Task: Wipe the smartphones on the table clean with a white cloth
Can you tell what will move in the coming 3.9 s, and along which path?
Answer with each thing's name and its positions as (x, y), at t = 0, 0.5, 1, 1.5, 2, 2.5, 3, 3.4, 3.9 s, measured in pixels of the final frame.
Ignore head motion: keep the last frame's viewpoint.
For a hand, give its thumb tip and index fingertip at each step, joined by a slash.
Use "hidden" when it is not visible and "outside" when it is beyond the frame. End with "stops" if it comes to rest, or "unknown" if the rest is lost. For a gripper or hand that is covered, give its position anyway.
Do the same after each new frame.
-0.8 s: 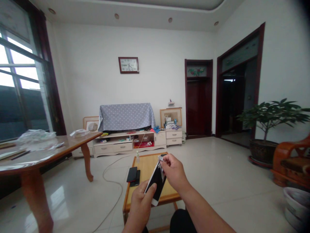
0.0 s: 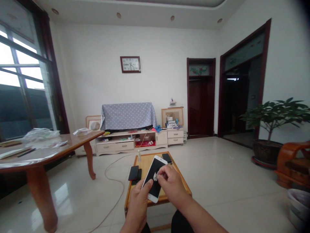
white smartphone: (155, 179) (148, 174) (147, 174) (152, 184) (150, 174) (153, 181) (155, 184) (155, 184) (156, 186)
small white cloth: (156, 176) (152, 183) (152, 181) (166, 175) (165, 184) (165, 174) (157, 175) (154, 172) (155, 172)
left hand: (152, 180)/(155, 177) (146, 176)/(147, 176) (144, 177)/(145, 177) (148, 183)/(150, 186) (139, 174)/(147, 170) (154, 182)/(157, 183) (157, 182)/(159, 177) (159, 183)/(162, 179) (157, 186)/(157, 191)
right hand: (161, 175)/(160, 176) (155, 179)/(157, 181) (154, 187)/(153, 190) (163, 170)/(161, 170) (164, 176)/(164, 178) (165, 171)/(167, 175) (159, 174)/(161, 177) (156, 176)/(157, 178) (154, 175)/(156, 177)

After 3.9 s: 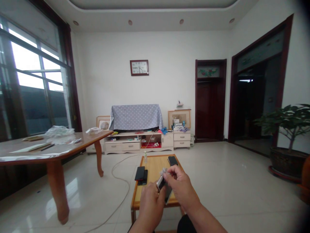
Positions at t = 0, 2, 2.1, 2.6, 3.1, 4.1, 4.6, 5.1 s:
white smartphone: (165, 187) hidden (154, 192) (151, 187) (156, 188) (164, 194) (161, 194) (163, 196)
small white cloth: (164, 173) (158, 202) (163, 187) (160, 206) (166, 191) (163, 184) (158, 192) (160, 181)
right hand: (163, 176)/(166, 179) (157, 197)/(162, 197) (160, 182)/(165, 185) (159, 206)/(163, 206) (163, 184)/(167, 186) (167, 184)/(168, 186) (164, 195)/(159, 196) (165, 184)/(163, 186)

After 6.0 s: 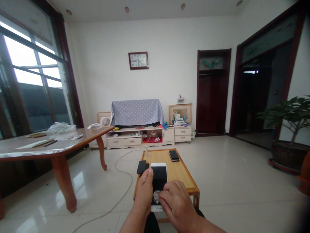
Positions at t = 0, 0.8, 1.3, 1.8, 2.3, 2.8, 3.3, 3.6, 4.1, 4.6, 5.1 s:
white smartphone: (159, 186) (164, 190) (169, 171) (169, 178) (169, 180) (163, 177) (165, 174) (162, 179) (167, 177) (166, 174) (164, 170)
small white cloth: (156, 197) (167, 166) (181, 157) (168, 161) (164, 172) (161, 169) (167, 161) (160, 171) (171, 162) (177, 161) (177, 162)
left hand: (153, 170)/(156, 170) (159, 170)/(164, 169) (165, 172)/(169, 172) (170, 176)/(171, 176) (170, 177)/(172, 173) (168, 178)/(168, 178) (163, 179)/(166, 179) (161, 180)/(164, 181) (165, 180)/(166, 181) (161, 174)/(163, 174) (159, 172)/(160, 171)
right hand: (163, 194)/(160, 195) (168, 169)/(166, 163) (181, 155)/(178, 154) (175, 165)/(171, 156) (172, 167)/(166, 158) (167, 169)/(163, 163) (168, 165)/(165, 162) (164, 171)/(160, 166) (174, 165)/(170, 161) (179, 164)/(177, 155) (183, 162)/(176, 158)

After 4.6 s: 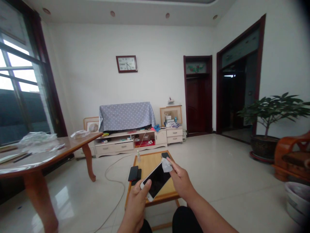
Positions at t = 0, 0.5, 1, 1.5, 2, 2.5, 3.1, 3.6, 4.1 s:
white smartphone: (156, 181) (154, 177) (155, 177) (155, 176) (153, 177) (152, 178) (152, 180) (149, 178) (152, 182)
small white cloth: (167, 165) (167, 166) (168, 166) (170, 160) (161, 164) (155, 171) (154, 164) (154, 171) (156, 166)
left hand: (151, 181)/(153, 181) (149, 179)/(151, 178) (150, 180)/(152, 179) (150, 180)/(152, 178) (148, 179)/(151, 177) (146, 180)/(149, 178) (144, 180)/(148, 177) (139, 179)/(144, 176) (143, 179)/(148, 177)
right hand: (169, 168)/(167, 159) (172, 166)/(166, 162) (165, 167)/(161, 165) (175, 168)/(170, 156) (161, 178)/(158, 165) (157, 188)/(152, 174) (156, 181)/(151, 169) (160, 187)/(151, 175) (159, 182)/(151, 173)

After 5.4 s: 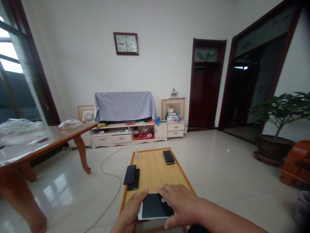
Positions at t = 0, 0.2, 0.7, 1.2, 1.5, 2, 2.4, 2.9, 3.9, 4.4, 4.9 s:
white smartphone: (157, 206) (158, 206) (171, 166) (169, 154) stops
small white cloth: (164, 199) (163, 199) (173, 164) hidden hidden hidden (162, 169) (158, 174) (163, 165) (170, 166) (173, 170)
red smartphone with dark blue screen: (130, 175) (130, 175) (130, 175) (130, 175) (130, 175) (130, 175) (131, 175) (130, 174) (150, 172) (156, 179) hidden
left hand: (149, 189)/(152, 197) (152, 185)/(153, 192) (141, 172)/(143, 176) (138, 170)/(137, 169) (135, 169)/(132, 167) (137, 170)/(130, 169) (136, 173)/(127, 170) (135, 173)/(126, 172) (149, 168)/(154, 168) (157, 176)/(160, 177) unknown
right hand: outside/(157, 193) (166, 224)/(157, 191) (169, 169)/(171, 161) (165, 154)/(170, 151) (164, 154)/(168, 151) (163, 151)/(168, 150) (162, 164)/(162, 164) (159, 172)/(158, 172) (164, 162)/(163, 164) (170, 163)/(170, 166) (174, 166)/(174, 170)

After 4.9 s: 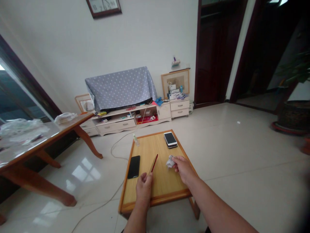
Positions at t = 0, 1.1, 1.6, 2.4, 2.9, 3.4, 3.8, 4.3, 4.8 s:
small white cloth: (170, 162) (172, 165) (163, 166) (155, 175) (151, 178) (155, 167) (153, 167) (155, 162) (154, 173)
red smartphone with dark blue screen: hidden (159, 173) (155, 174) stops
right hand: (172, 158)/(172, 161) (172, 162)/(171, 162) (165, 164)/(165, 164) (156, 181)/(152, 179) (155, 179)/(153, 181) (156, 173)/(154, 173) (155, 174)/(152, 172) (156, 170)/(153, 164) (157, 179)/(153, 173)

